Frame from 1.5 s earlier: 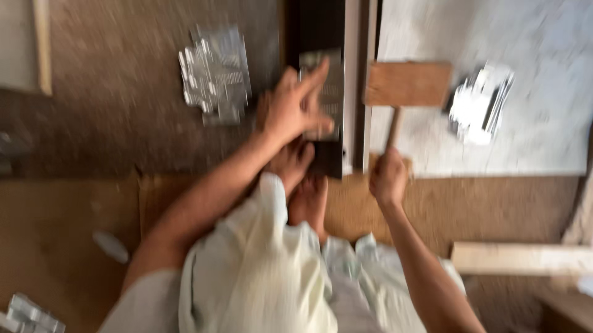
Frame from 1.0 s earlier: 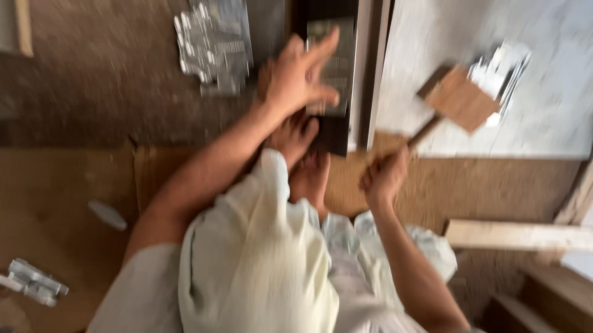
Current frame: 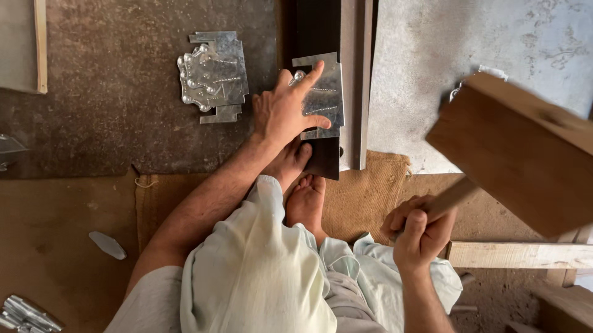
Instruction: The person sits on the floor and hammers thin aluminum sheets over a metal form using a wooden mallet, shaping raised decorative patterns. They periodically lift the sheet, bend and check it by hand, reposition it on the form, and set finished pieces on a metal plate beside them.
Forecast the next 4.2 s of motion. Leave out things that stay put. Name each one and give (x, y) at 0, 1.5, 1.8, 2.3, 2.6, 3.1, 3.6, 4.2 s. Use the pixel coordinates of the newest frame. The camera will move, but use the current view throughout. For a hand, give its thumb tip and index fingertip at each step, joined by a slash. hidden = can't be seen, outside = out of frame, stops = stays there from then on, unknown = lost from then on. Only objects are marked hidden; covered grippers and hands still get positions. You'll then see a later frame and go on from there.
wooden mallet: (514, 155) (456, 72) (460, 71) (380, 77) (384, 76) (453, 95) (368, 80) (383, 169)
left hand: (329, 130)/(320, 65) (326, 126)/(328, 56) (330, 122)/(332, 54) (328, 118)/(330, 53) (331, 117)/(332, 51) (328, 116)/(326, 54) (322, 111)/(323, 50) (312, 88)/(314, 75)
right hand: (416, 208)/(410, 208) (408, 155)/(392, 169) (409, 153)/(390, 165) (375, 149)/(372, 158) (375, 147)/(367, 153) (404, 147)/(387, 170) (387, 164)/(397, 168) (368, 217)/(377, 217)

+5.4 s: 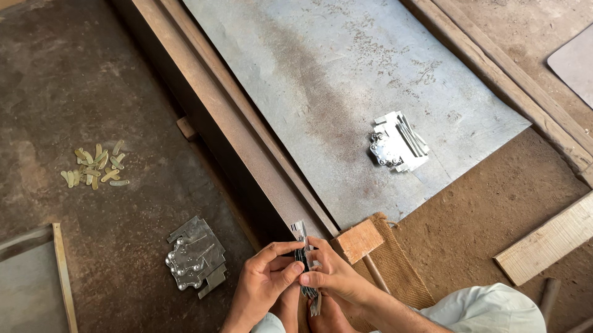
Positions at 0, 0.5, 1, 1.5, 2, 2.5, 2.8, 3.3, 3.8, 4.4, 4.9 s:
embossed aluminum sheets: (305, 265) (303, 263) (307, 247) (298, 247) (291, 247) (311, 226) (348, 201) (338, 171) stops
embossed aluminum sheets: (196, 257) (196, 257) (196, 257) (196, 257) (196, 257) (196, 257) (196, 257) (192, 257) (195, 250) (280, 224) (275, 233)
left hand: (299, 265)/(301, 247) (291, 264)/(294, 246) (280, 259)/(282, 245) (269, 251)/(272, 242) (265, 252)/(252, 235) (297, 241)/(290, 230) (299, 256)/(307, 241) (208, 258)/(162, 266) (205, 248)/(174, 256) (266, 232)/(247, 227) (295, 253)/(260, 216)
right hand: (305, 276)/(306, 242) (307, 273)/(305, 242) (293, 276)/(326, 221) (297, 267)/(329, 215) (317, 275)/(320, 219) (341, 240)/(347, 217) (368, 206)/(366, 203) (410, 162)/(409, 166) (375, 209)/(378, 208) (299, 223)/(299, 210) (293, 237)/(290, 217)

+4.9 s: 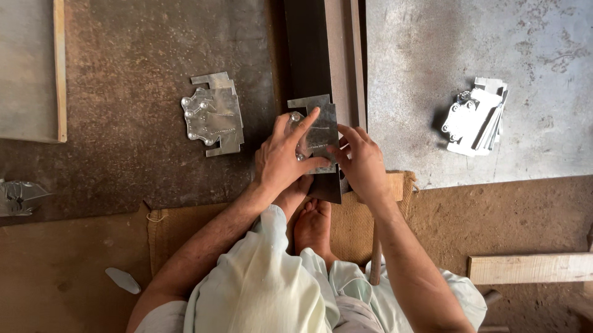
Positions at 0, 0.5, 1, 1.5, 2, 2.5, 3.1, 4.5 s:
wooden mallet: (391, 189) (381, 189) (387, 154) (389, 167) (395, 160) (490, 159) (510, 147) (417, 96)
left hand: (326, 165)/(314, 109) (322, 165)/(300, 110) (327, 174)/(313, 116) (326, 175)/(312, 116) (326, 172)/(315, 114) (326, 175)/(315, 118) (328, 158)/(316, 103) (322, 156)/(312, 97)
right hand: (331, 149)/(338, 127) (364, 239)/(366, 241) (375, 219)/(372, 224) (382, 236)/(376, 239) (392, 217)/(391, 227) (414, 200)/(398, 208) (420, 195)/(403, 206) (398, 176)/(397, 182)

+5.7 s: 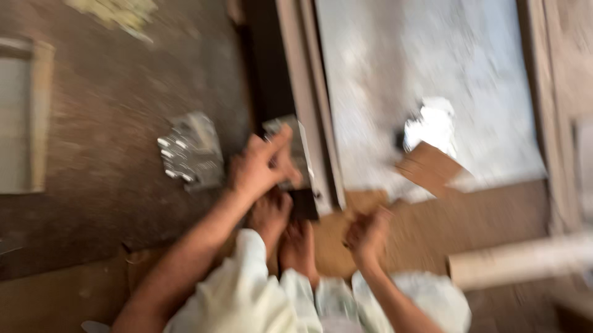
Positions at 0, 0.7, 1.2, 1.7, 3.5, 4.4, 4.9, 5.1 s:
wooden mallet: (429, 170) (354, 210) (354, 210) (380, 186) (320, 143) (360, 108) (372, 116) (339, 126)
embossed aluminum sheets: (287, 152) (279, 148) (277, 151) (286, 152) (278, 149) (272, 147) (276, 147) (277, 147)
left hand: (294, 171)/(287, 127) (281, 172)/(279, 122) (283, 173)/(270, 129) (298, 171)/(285, 123) (282, 171)/(280, 125) (291, 158)/(286, 112) unknown

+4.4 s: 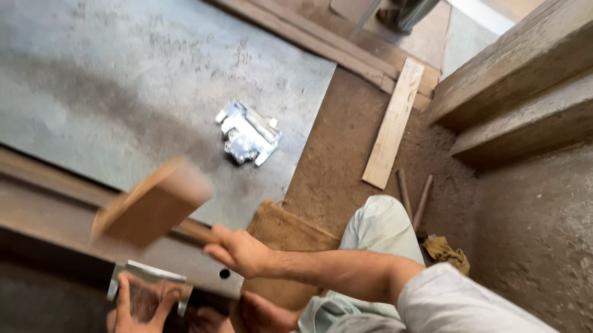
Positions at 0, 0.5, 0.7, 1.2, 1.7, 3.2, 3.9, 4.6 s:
wooden mallet: (153, 205) (168, 200) (155, 235) (206, 168) (163, 241) (192, 184) (195, 194) (195, 171)
embossed aluminum sheets: (150, 290) (151, 289) (151, 288) (151, 286) (150, 290) (152, 286) (151, 285) (153, 272)
right hand: (207, 250)/(219, 247) (227, 250)/(238, 247) (215, 259)/(229, 251) (228, 231)/(234, 239) (222, 260)/(234, 254) (231, 242)/(239, 246) (239, 243)/(247, 245) (219, 236)/(229, 236)

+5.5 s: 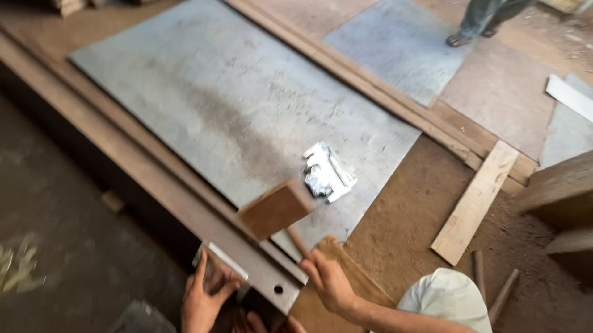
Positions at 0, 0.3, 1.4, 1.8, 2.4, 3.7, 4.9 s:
wooden mallet: (276, 211) (263, 231) (299, 184) (303, 182) (285, 230) (324, 264) (324, 264)
embossed aluminum sheets: (221, 271) (220, 273) (218, 272) (218, 274) (216, 276) (275, 300) (259, 299)
left hand: (236, 277)/(203, 243) (234, 279)/(205, 246) (236, 278)/(201, 251) (234, 281)/(200, 255) (214, 284)/(185, 265) (258, 314)/(259, 293) (239, 304)/(238, 291)
right hand: (302, 264)/(309, 268) (298, 278)/(309, 278) (306, 250)/(307, 268) (302, 254)/(306, 255) (325, 285)/(336, 289) (272, 321)/(277, 274) (277, 303)/(276, 268)

